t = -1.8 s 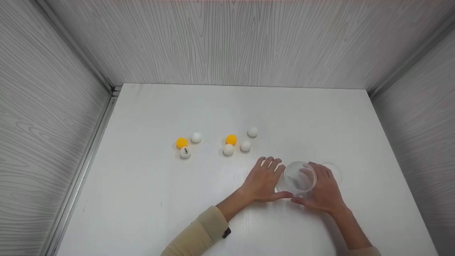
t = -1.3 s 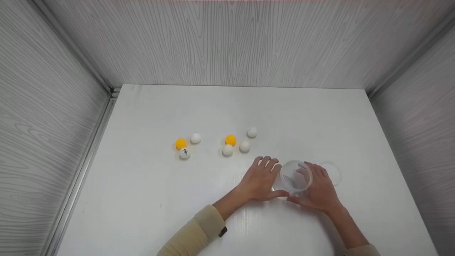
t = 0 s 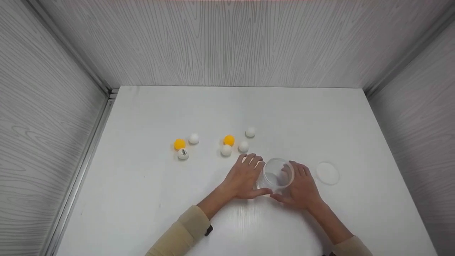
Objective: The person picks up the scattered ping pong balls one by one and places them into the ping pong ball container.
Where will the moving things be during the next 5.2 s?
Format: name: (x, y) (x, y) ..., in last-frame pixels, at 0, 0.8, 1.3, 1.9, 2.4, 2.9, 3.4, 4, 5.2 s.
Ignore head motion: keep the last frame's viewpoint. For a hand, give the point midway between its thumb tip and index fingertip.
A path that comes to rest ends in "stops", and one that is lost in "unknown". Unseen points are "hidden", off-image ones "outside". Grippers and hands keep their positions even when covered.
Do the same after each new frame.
clear plastic container: (275, 177) (266, 176) (260, 174) (253, 171) (249, 171) stops
left hand: (265, 173) (256, 173) (251, 170) (246, 169) (241, 169) stops
right hand: (274, 177) (265, 177) (260, 175) (253, 173) (251, 172) (256, 171) (260, 160) (259, 151) (254, 134)

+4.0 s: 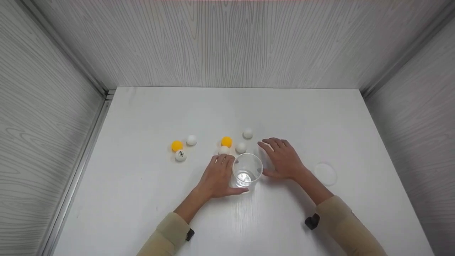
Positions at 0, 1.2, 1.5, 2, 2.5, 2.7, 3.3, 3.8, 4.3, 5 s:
white ping pong ball: (247, 134) (247, 134) (247, 134) (247, 134) (247, 134) (247, 134) (250, 134) (255, 135) (258, 136) (262, 136)
right hand: (257, 153) (251, 135) (249, 134) (247, 130) (244, 130) (244, 130) (247, 130) (251, 131) (255, 132) (259, 132)

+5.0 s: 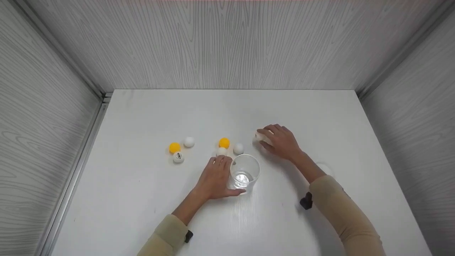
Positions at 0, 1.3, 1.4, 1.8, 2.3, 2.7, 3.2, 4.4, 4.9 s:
white ping pong ball: (259, 137) (265, 139) (265, 139) (267, 140) (265, 145) (260, 152) (253, 159) (246, 165) (239, 174)
right hand: (256, 133) (260, 135) (261, 135) (263, 136) (261, 142) (255, 149) (248, 156) (242, 163) (242, 163)

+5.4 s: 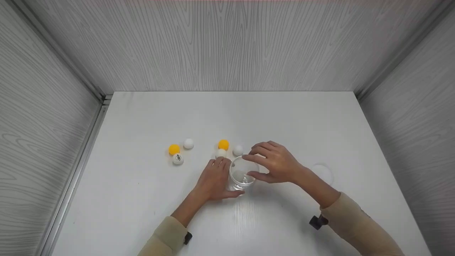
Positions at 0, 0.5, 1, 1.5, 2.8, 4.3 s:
right hand: (242, 162) (247, 154) (252, 147) (252, 145) (242, 147) (235, 146)

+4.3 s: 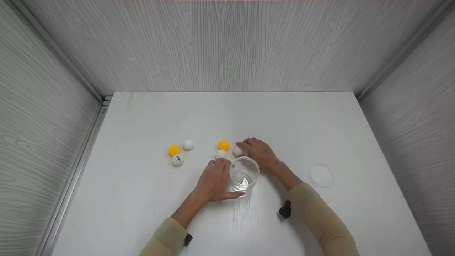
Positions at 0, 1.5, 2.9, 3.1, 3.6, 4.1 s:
white ping pong ball: (237, 151) (239, 151) (246, 148) (247, 147) (248, 147) (251, 146)
right hand: (235, 147) (238, 147) (242, 144) (243, 143) stops

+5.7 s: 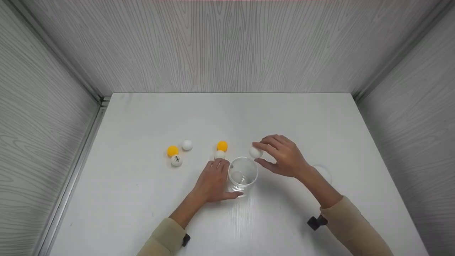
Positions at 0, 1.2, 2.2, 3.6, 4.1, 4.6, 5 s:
white ping pong ball: (256, 151) (250, 165) (242, 175) hidden hidden hidden hidden
right hand: (252, 148) (246, 162) (242, 165) (250, 165) (250, 166) (248, 169) (245, 171)

